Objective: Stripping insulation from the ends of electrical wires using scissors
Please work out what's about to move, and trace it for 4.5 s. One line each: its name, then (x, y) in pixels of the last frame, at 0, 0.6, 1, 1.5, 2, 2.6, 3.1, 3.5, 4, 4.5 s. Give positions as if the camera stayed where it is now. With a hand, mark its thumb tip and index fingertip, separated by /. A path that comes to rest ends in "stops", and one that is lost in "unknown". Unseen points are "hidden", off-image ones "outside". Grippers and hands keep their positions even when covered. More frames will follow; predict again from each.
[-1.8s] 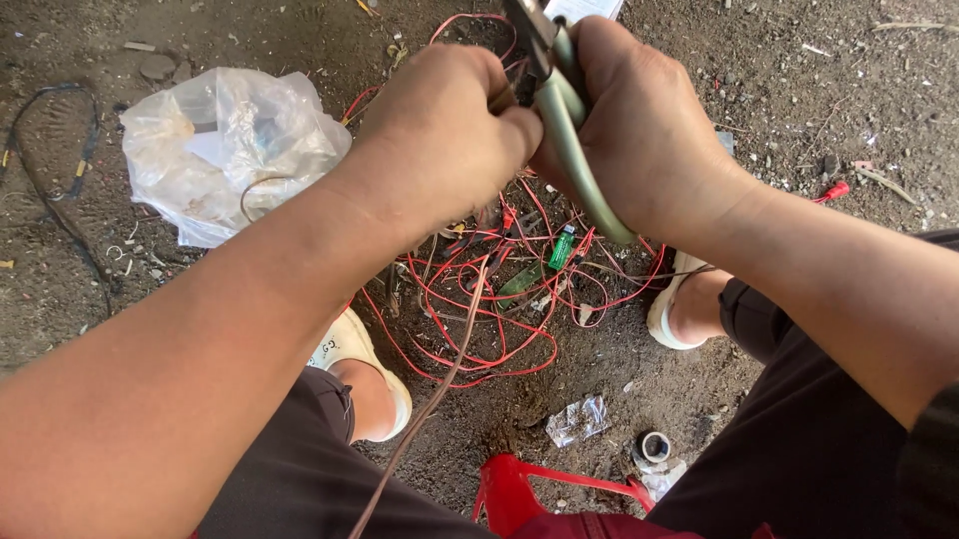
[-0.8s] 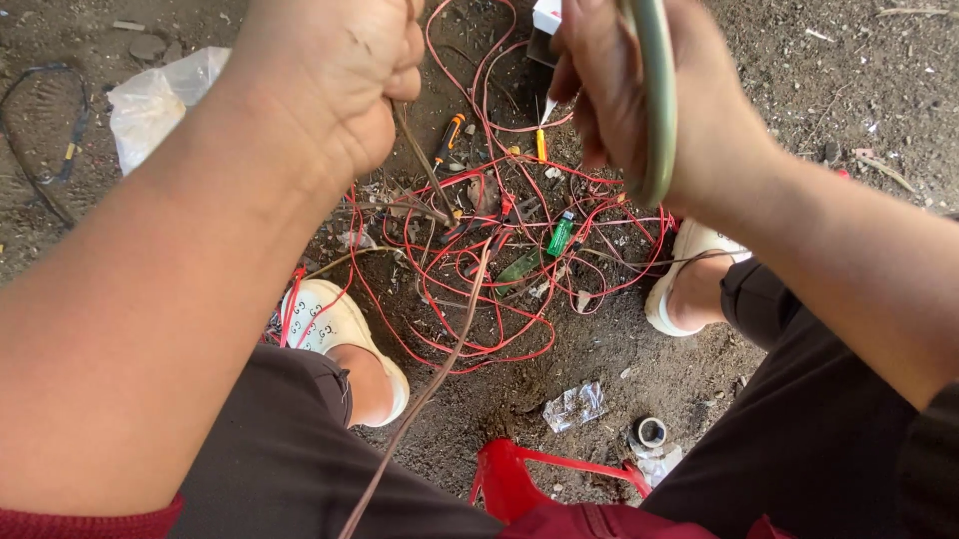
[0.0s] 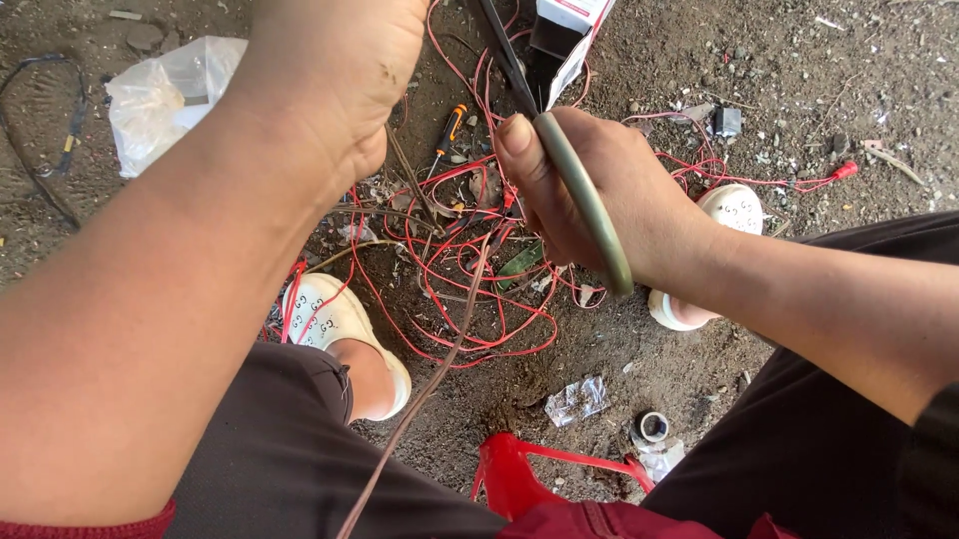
scissors with grey-green handles: (539, 115) (553, 98) (553, 106) (623, 33) (739, 40) (728, 41) (734, 36) (586, 57) (559, 122) (571, 118)
brown twin-core wire: (402, 157) (391, 165) (391, 171) (390, 186) (453, 152) (460, 146) (403, 196) (367, 169) (372, 185) (392, 174)
left hand: outside outside outside outside (525, 38)/(541, 23) (522, 14)/(525, 35) (523, 28)/(533, 56) outside outside/(451, 4) outside/(461, 27)
right hand: (504, 136)/(525, 196) (524, 109)/(535, 187) (526, 121)/(530, 200) (594, 22)/(554, 101) outside/(559, 2) outside/(605, 27) outside (546, 88)/(545, 120) (527, 147)/(552, 186) (529, 140)/(554, 179)

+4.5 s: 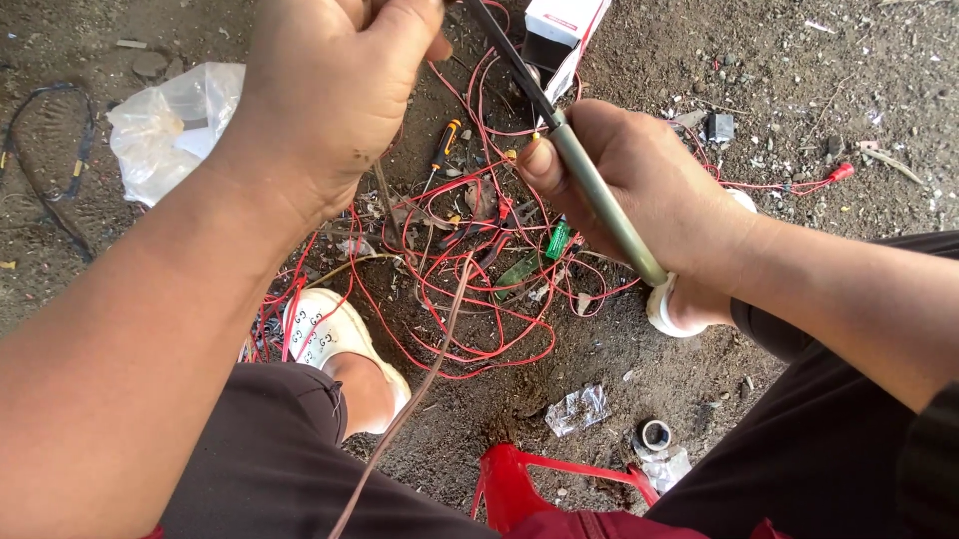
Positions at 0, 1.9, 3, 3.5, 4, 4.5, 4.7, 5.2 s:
scissors with grey-green handles: (557, 127) (587, 125) (578, 128) (641, 75) (642, 87) (586, 139) (566, 132) (612, 63)
brown twin-core wire: (382, 187) (379, 194) (390, 15) (353, 264) (401, 226) (384, 208) (375, 222) (367, 79)
left hand: outside/(445, 42) outside/(428, 14) outside/(485, 48) outside/(383, 87) outside/(416, 49) outside/(373, 16) outside/(410, 18) outside
right hand: (516, 150)/(545, 187) (537, 154)/(571, 167) (533, 192)/(585, 141) (615, 98)/(658, 66) (600, 111)/(618, 158) (531, 191)/(603, 175) (531, 181)/(588, 173) (576, 94)/(595, 171)

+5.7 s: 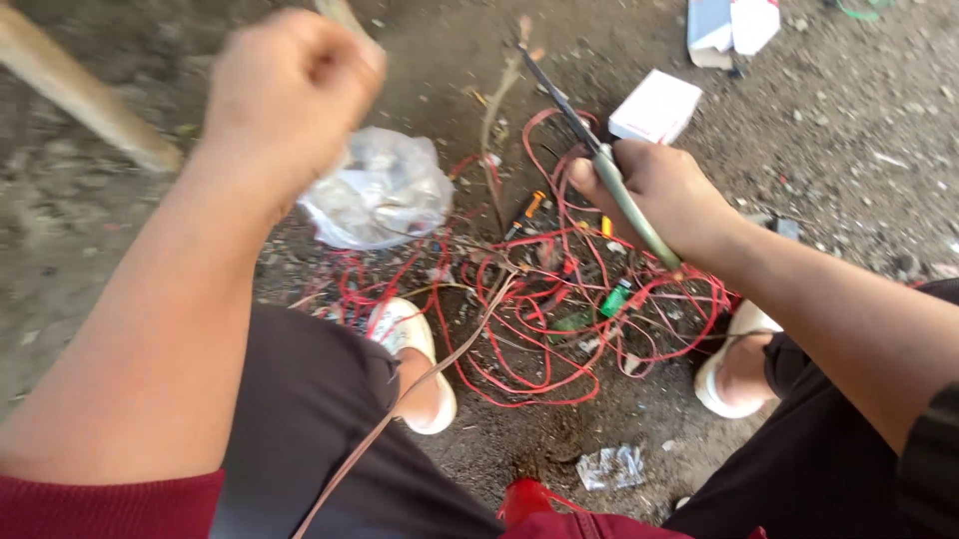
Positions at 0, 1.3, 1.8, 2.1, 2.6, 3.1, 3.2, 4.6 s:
scissors with grey-green handles: (599, 153) (581, 150) (597, 143) (597, 142) (583, 146) (569, 145) (565, 146) (523, 217)
brown twin-core wire: (490, 117) (481, 106) (499, 90) (502, 91) (484, 119) (466, 117) (463, 118) (411, 159)
left hand: (356, 69)/(351, 64) outside unknown
right hand: (577, 169)/(614, 200) (556, 151)/(567, 217) (578, 141)/(578, 203) (580, 141)/(580, 207) (559, 144)/(565, 203) (544, 155)/(557, 190) (544, 157)/(559, 193) (498, 231)/(523, 260)

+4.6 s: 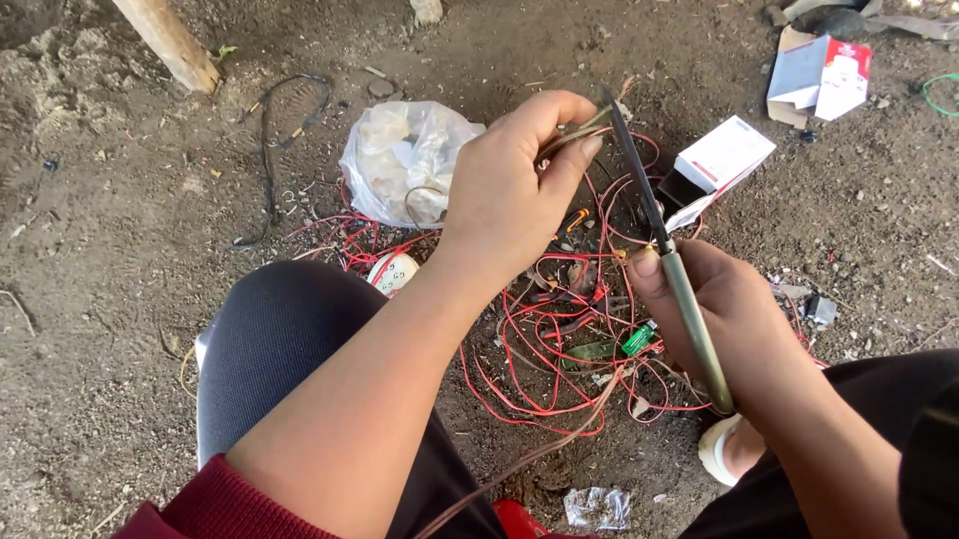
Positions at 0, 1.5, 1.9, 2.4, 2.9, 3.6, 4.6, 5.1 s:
scissors with grey-green handles: (668, 252) (675, 286) (692, 279) (684, 283) (682, 291) (679, 290) (676, 287) (670, 292)
brown twin-core wire: (569, 139) (590, 168) (635, 148) (637, 140) (624, 163) (616, 167) (612, 180) (607, 182)
left hand: (587, 149)/(589, 116) (597, 196)/(614, 210) (623, 147)/(644, 171) (620, 139)/(639, 184) (653, 168)/(622, 207) (658, 180)/(627, 207) (659, 197)/(629, 212) (652, 202)/(626, 216)
right hand: (635, 258)/(643, 298) (644, 299)/(669, 334) (660, 284)/(662, 313) (649, 289)/(666, 326) (645, 302)/(683, 333) (641, 316)/(688, 330) (628, 316)/(689, 329) (621, 340)/(691, 326)

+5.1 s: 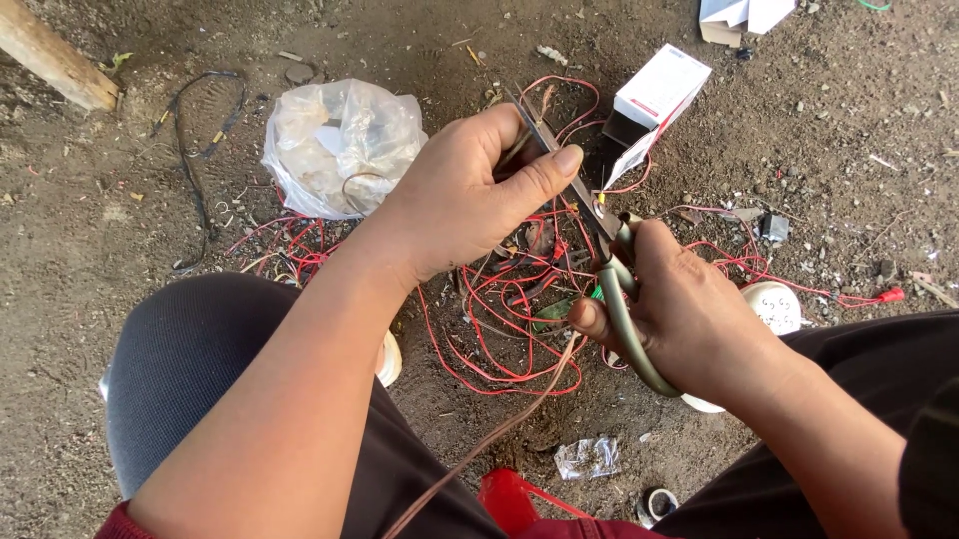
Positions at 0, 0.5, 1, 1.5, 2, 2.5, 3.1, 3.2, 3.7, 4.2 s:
scissors with grey-green handles: (610, 252) (611, 253) (618, 235) (611, 245) (619, 247) (625, 251) (618, 250) (618, 252) (613, 243) (613, 228)
brown twin-core wire: (514, 148) (515, 151) (514, 152) (502, 142) (505, 143) (507, 148) (511, 147) (510, 150) (542, 80) (524, 118)
left hand: (565, 164)/(543, 182) (565, 170)/(552, 183) (567, 149)/(533, 195) (558, 153)/(545, 169) (565, 153)/(517, 184) (573, 169)/(509, 197) (576, 171)/(517, 200) (575, 171)/(511, 204) (531, 108)/(544, 152) (550, 120)/(559, 156)
right hand: (565, 311)/(636, 282) (565, 319)/(637, 282) (562, 302)/(639, 273) (565, 300)/(634, 284) (579, 291)/(633, 285) (587, 284)/(638, 282) (584, 286)/(639, 282) (585, 285)/(636, 289) (576, 280)/(620, 273) (554, 275)/(645, 243)

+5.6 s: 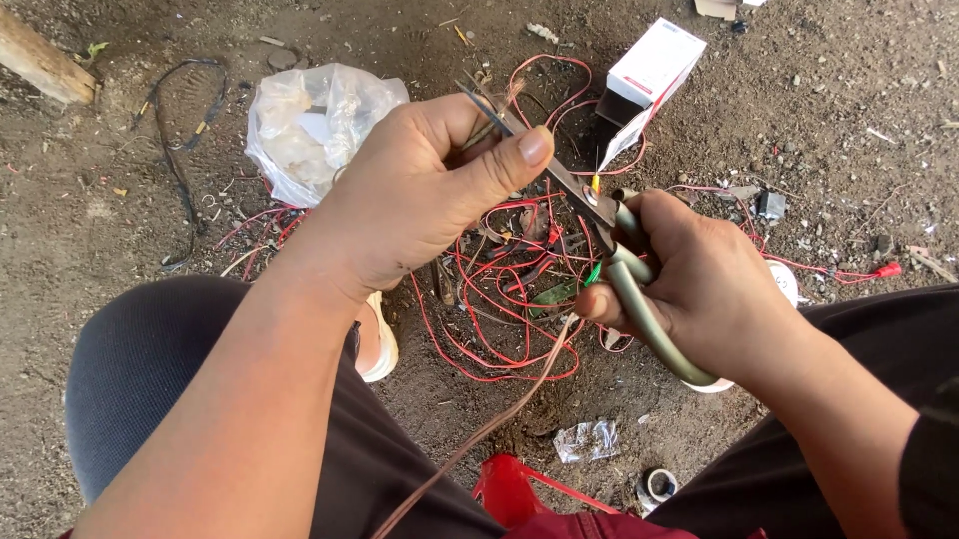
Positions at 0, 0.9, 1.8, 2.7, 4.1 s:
scissors with grey-green handles: (611, 234) (597, 224) (613, 211) (592, 216) (634, 217)
brown twin-core wire: (479, 135) (501, 129) (515, 114) (482, 84) (500, 174)
left hand: (540, 147)/(507, 191) (551, 148)/(529, 182) (571, 139)/(517, 184) (519, 89)/(503, 141) (558, 174)/(477, 232)
right hand: (568, 302)/(628, 259) (551, 313)/(633, 259) (582, 261)/(657, 231) (571, 271)/(610, 239) (638, 260)/(714, 252)

